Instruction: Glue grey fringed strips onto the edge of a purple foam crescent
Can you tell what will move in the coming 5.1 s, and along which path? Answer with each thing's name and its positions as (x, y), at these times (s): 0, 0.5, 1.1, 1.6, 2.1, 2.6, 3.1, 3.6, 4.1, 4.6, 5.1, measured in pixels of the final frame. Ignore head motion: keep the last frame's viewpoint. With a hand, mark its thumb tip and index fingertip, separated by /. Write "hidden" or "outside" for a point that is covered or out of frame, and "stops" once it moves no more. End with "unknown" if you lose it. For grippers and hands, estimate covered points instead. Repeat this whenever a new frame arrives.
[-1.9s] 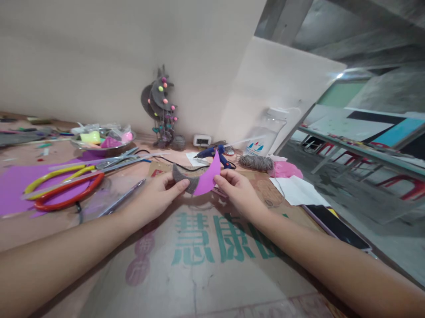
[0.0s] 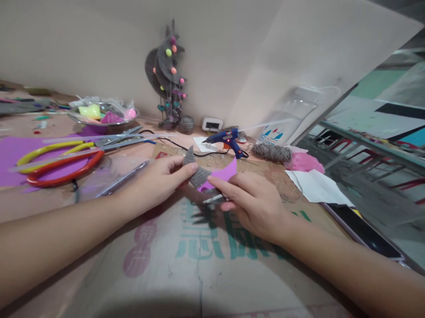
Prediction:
small pink thread snips: (218, 199) (215, 190) (215, 190) (217, 191) (218, 191) (220, 191) (218, 191) (217, 191) (224, 188) (218, 191) (217, 190)
right hand: (220, 204)/(210, 181) (225, 191)/(210, 177) (227, 191)/(211, 180) (221, 192)/(219, 187) stops

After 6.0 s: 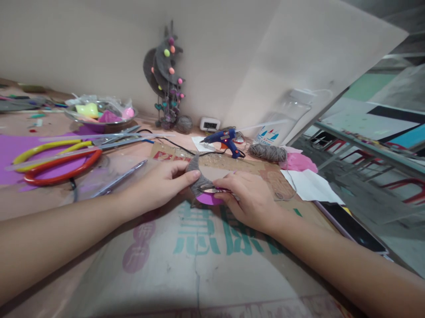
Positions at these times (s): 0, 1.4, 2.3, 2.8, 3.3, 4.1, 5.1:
small pink thread snips: (215, 190) (232, 166) (232, 178) (218, 185) (216, 186) (221, 185) (215, 187)
left hand: (202, 173)/(195, 187) (197, 167)/(188, 186) stops
right hand: (217, 190)/(215, 187) (230, 170)/(226, 160) (225, 185)/(224, 173) (217, 190)/(217, 184) (217, 189)/(217, 185) (217, 188)/(219, 183) (215, 191)/(216, 187)

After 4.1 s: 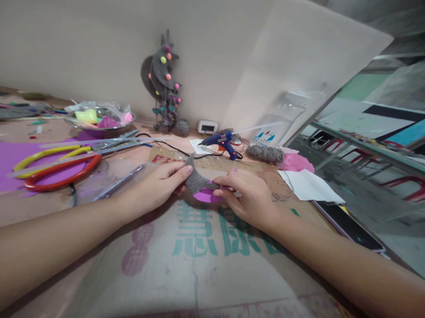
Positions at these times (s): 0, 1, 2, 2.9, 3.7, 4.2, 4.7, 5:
small pink thread snips: (218, 186) (212, 189) (226, 185) (232, 166) (212, 184) stops
left hand: (193, 168)/(186, 187) (194, 168)/(186, 186) (195, 167)/(186, 187) (196, 175)/(186, 190) stops
right hand: (214, 190)/(216, 185) (212, 193)/(213, 189) (232, 187)/(223, 188) (223, 180)/(225, 165) (219, 185)/(211, 181) (217, 186)/(214, 183) stops

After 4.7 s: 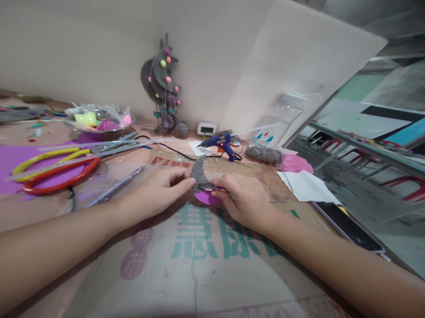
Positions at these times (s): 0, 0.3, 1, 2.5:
purple crescent partly wrapped in grey yarn: (204, 191) (204, 191) (204, 192) (212, 195)
small pink thread snips: (212, 188) (212, 188) (211, 188) (229, 178)
right hand: (216, 190)/(213, 186) (216, 191)/(213, 187) (215, 189)/(212, 188) (331, 221)/(335, 198)

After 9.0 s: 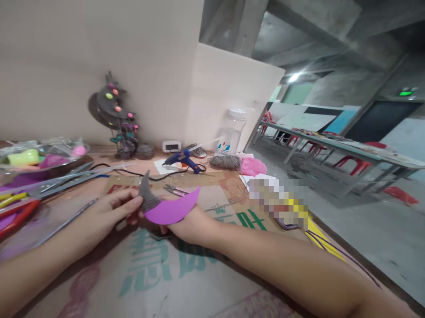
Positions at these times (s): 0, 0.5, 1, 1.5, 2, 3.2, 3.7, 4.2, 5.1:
purple crescent partly wrapped in grey yarn: (163, 209) (157, 211) (160, 205) (154, 198) (152, 193) (148, 191) stops
blue hot glue gun: (181, 158) (181, 158) (180, 156) (186, 148) (195, 170) (183, 203) (181, 204) (180, 204) (186, 201)
left hand: (147, 197)/(144, 207) (142, 194)/(133, 212) (146, 199)/(145, 199) (139, 195)/(142, 199) (141, 193)/(136, 201) (138, 192)/(139, 195) (138, 192)/(139, 194) (138, 193)/(137, 195) (139, 194)/(135, 198)
right hand: (155, 218)/(143, 216) (184, 167)/(179, 178) (183, 165)/(186, 158) (182, 157)/(181, 160) (185, 183)/(186, 182) (172, 213)/(185, 209) (170, 213)/(174, 208) (169, 213)/(172, 206) (175, 210)/(188, 208)

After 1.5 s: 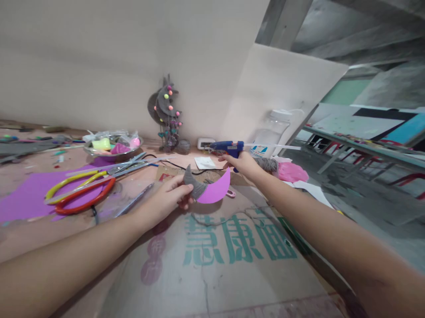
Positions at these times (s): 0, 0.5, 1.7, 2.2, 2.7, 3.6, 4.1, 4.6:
purple crescent partly wrapped in grey yarn: (207, 191) (203, 186) stops
blue hot glue gun: (228, 148) (246, 170) (234, 199) (233, 200) (232, 200) (235, 198) (236, 194) (238, 192)
right hand: (223, 156)/(221, 158) (236, 181)/(233, 180) (222, 206)/(232, 205) (222, 206)/(224, 202) (221, 206)/(222, 200) (223, 204)/(233, 204) (224, 200)/(230, 199) (226, 198)/(234, 198)

